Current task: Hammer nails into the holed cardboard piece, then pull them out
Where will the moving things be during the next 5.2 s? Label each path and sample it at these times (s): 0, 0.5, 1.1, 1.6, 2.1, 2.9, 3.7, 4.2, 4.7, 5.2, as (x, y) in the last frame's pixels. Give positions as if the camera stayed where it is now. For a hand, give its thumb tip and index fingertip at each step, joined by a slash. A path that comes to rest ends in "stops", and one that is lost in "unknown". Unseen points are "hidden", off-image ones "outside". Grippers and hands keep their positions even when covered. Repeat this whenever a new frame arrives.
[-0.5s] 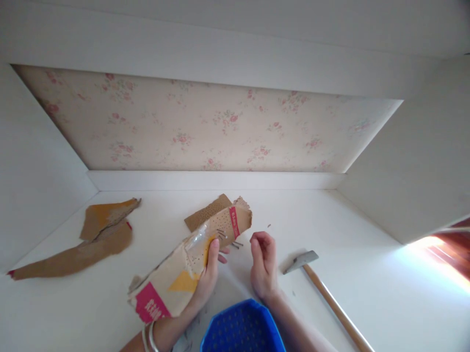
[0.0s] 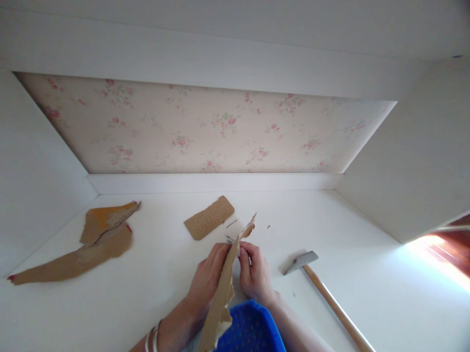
holed cardboard piece with red stripes: (183, 257) (176, 250) (192, 240) (202, 247) (211, 255) outside outside outside outside (268, 338)
thin steel nail: hidden hidden hidden (233, 248) (241, 243) (248, 246) (254, 248) stops
thin steel nail: (238, 244) (239, 233) hidden hidden hidden hidden hidden hidden hidden hidden
right hand: (241, 251)/(236, 247) (245, 238)/(242, 237) (239, 246)/(231, 247) (235, 249)/(234, 251) (239, 250)/(236, 259) (253, 257)/(256, 253) (297, 336)/outside (288, 292)/(290, 314) (285, 297)/(281, 313) (270, 245)/(270, 244)

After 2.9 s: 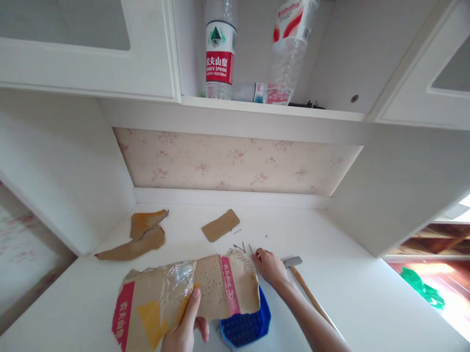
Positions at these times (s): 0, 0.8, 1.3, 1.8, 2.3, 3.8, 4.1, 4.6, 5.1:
holed cardboard piece with red stripes: (187, 296) (252, 313) (260, 303) (260, 303) (260, 295) (259, 294) (256, 290) stops
thin steel nail: (250, 249) (254, 247) (254, 247) (254, 247) (254, 247) (270, 225) (282, 264) (266, 278) (266, 282)
right hand: (254, 257)/(256, 255) (274, 288)/(271, 303) (274, 273)/(274, 286) (272, 276)/(269, 286) (265, 246)/(265, 246) (272, 233)/(268, 232) (282, 265)/(276, 267) (270, 278)/(266, 284) (272, 284)/(267, 286)

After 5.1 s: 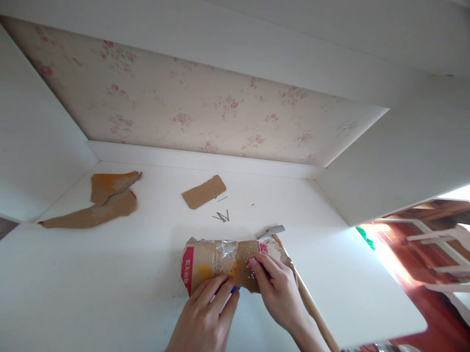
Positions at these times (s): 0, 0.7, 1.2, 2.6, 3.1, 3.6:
hammer with wooden handle: (303, 287) (303, 287) (303, 287) (291, 265) (308, 275) (330, 282)
left hand: (231, 307)/(240, 293) (226, 302)/(239, 290) (215, 288)/(228, 275) (247, 266)/(252, 265) (242, 256)/(245, 254) (244, 263)/(248, 258)
right hand: (254, 262)/(247, 262) (252, 262)/(245, 260) (252, 264)/(244, 264) (295, 279)/(289, 267) (306, 271)/(299, 278) (316, 289)/(310, 294)

